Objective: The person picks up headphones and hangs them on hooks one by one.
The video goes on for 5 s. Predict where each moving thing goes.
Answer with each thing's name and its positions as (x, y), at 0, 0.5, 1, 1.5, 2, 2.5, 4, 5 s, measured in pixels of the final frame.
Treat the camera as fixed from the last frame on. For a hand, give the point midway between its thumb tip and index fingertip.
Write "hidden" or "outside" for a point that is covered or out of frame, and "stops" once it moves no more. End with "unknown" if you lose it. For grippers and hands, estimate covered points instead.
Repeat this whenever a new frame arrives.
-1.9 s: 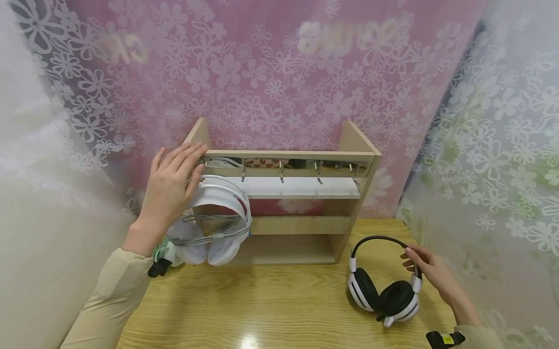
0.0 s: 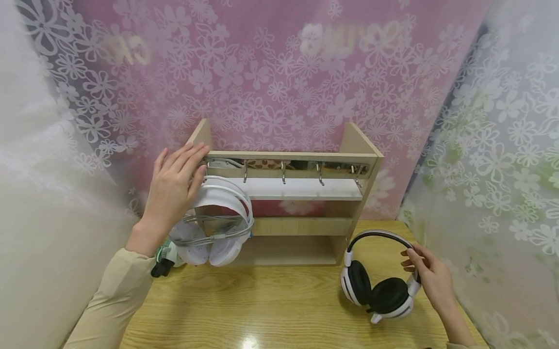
black and white headphones: (379, 277) (375, 272) (368, 269) (357, 265) (346, 262) (337, 262) (306, 253) (296, 238)
right hand: (412, 245) (406, 239) (398, 236) (385, 233) (374, 229) (365, 227) (335, 215) (327, 200)

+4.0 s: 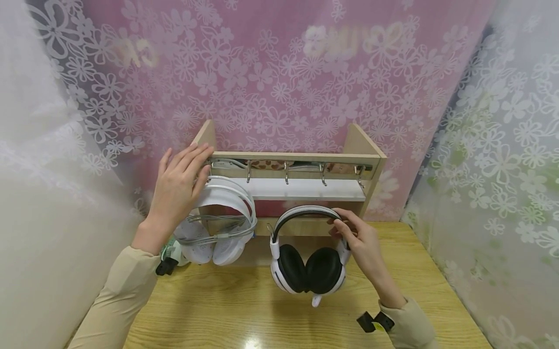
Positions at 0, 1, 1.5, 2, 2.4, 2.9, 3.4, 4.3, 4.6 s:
black and white headphones: (308, 253) (299, 238) (296, 233) (295, 231) (292, 229) (293, 225) (294, 221) stops
right hand: (337, 216) (330, 201) (328, 194) (328, 192) (326, 192) (325, 190) (324, 187) (325, 188) (331, 192)

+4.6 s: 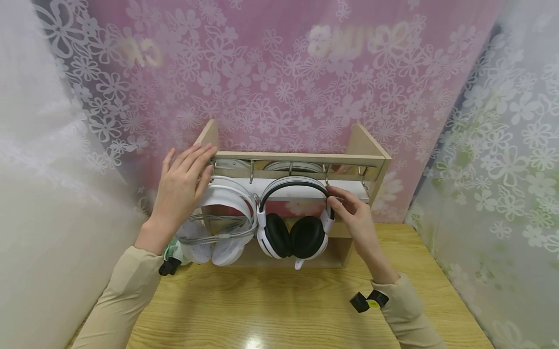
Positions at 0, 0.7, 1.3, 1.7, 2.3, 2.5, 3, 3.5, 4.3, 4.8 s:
right hand: (335, 193) (359, 196) (385, 184) (390, 173) stops

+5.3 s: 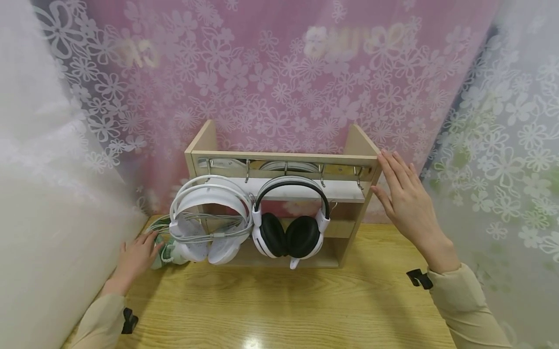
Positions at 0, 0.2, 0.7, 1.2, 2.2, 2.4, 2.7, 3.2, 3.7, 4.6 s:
mint green headphones: (166, 245) (166, 245) (165, 246) (165, 248) (167, 258) (167, 261) (167, 266) (167, 274) (167, 280) (167, 280)
left hand: (168, 236) (168, 238) (168, 240) (168, 244) (169, 255) (170, 259) (170, 265) (169, 274) (166, 280) (147, 251)

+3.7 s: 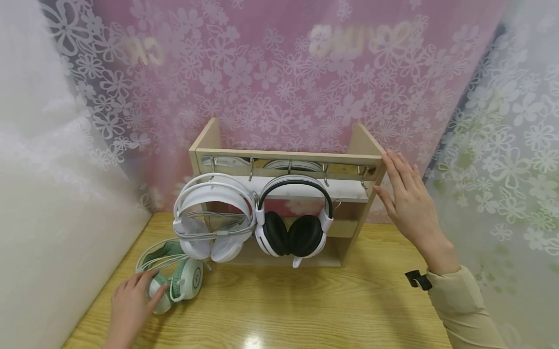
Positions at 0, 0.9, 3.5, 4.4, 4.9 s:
mint green headphones: (170, 276) (171, 277) (167, 277) (163, 279) (155, 280)
left hand: (170, 277) (151, 248) (147, 256) (139, 253) (130, 252)

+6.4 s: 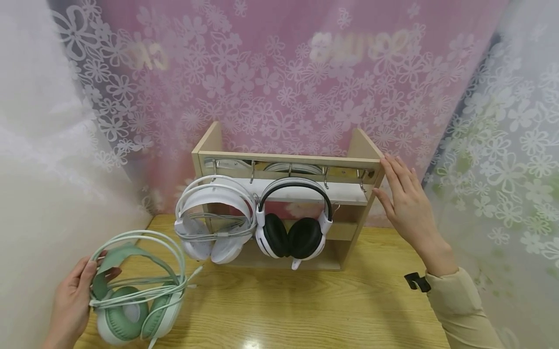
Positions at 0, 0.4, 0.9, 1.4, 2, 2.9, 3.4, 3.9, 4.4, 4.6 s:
mint green headphones: (140, 290) (149, 286) (171, 281) (199, 277) (224, 274) (268, 267) (287, 263) (300, 258) (313, 254) (320, 252)
left hand: (111, 255) (123, 249) (145, 241) (174, 234) (201, 228) (243, 219) (261, 216) (275, 212) (288, 210) (295, 209)

